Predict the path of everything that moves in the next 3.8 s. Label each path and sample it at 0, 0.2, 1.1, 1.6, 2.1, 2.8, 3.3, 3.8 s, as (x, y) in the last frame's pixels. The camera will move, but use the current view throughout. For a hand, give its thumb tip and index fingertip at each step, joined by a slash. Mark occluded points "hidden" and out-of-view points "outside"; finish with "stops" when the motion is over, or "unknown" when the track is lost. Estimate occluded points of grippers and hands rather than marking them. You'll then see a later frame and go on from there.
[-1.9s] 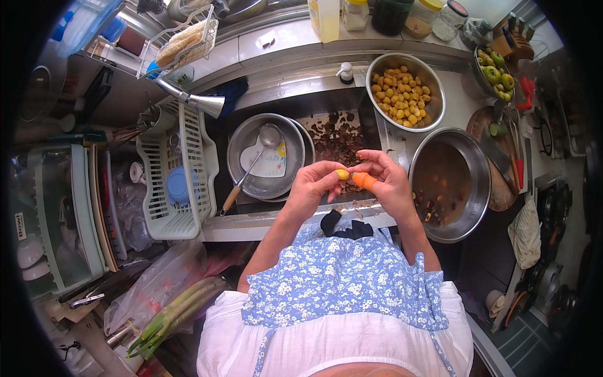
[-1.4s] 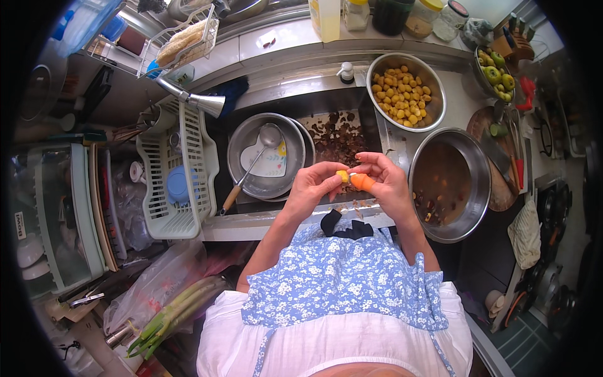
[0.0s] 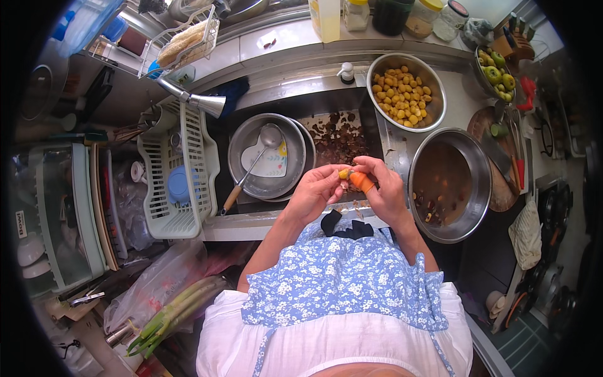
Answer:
left hand: (337, 172)/(350, 167) (338, 172)/(351, 167) (347, 183)/(350, 174) (344, 191)/(346, 178) (335, 177)/(336, 160) (422, 117)/(424, 116) (409, 191)/(408, 188) (395, 176)/(399, 162)
right hand: (359, 175)/(358, 159) (361, 173)/(362, 154) (363, 182)/(371, 161) (360, 193)/(371, 173) (361, 185)/(370, 168) (393, 206)/(391, 193) (419, 210)/(419, 198) (411, 183)/(410, 172)

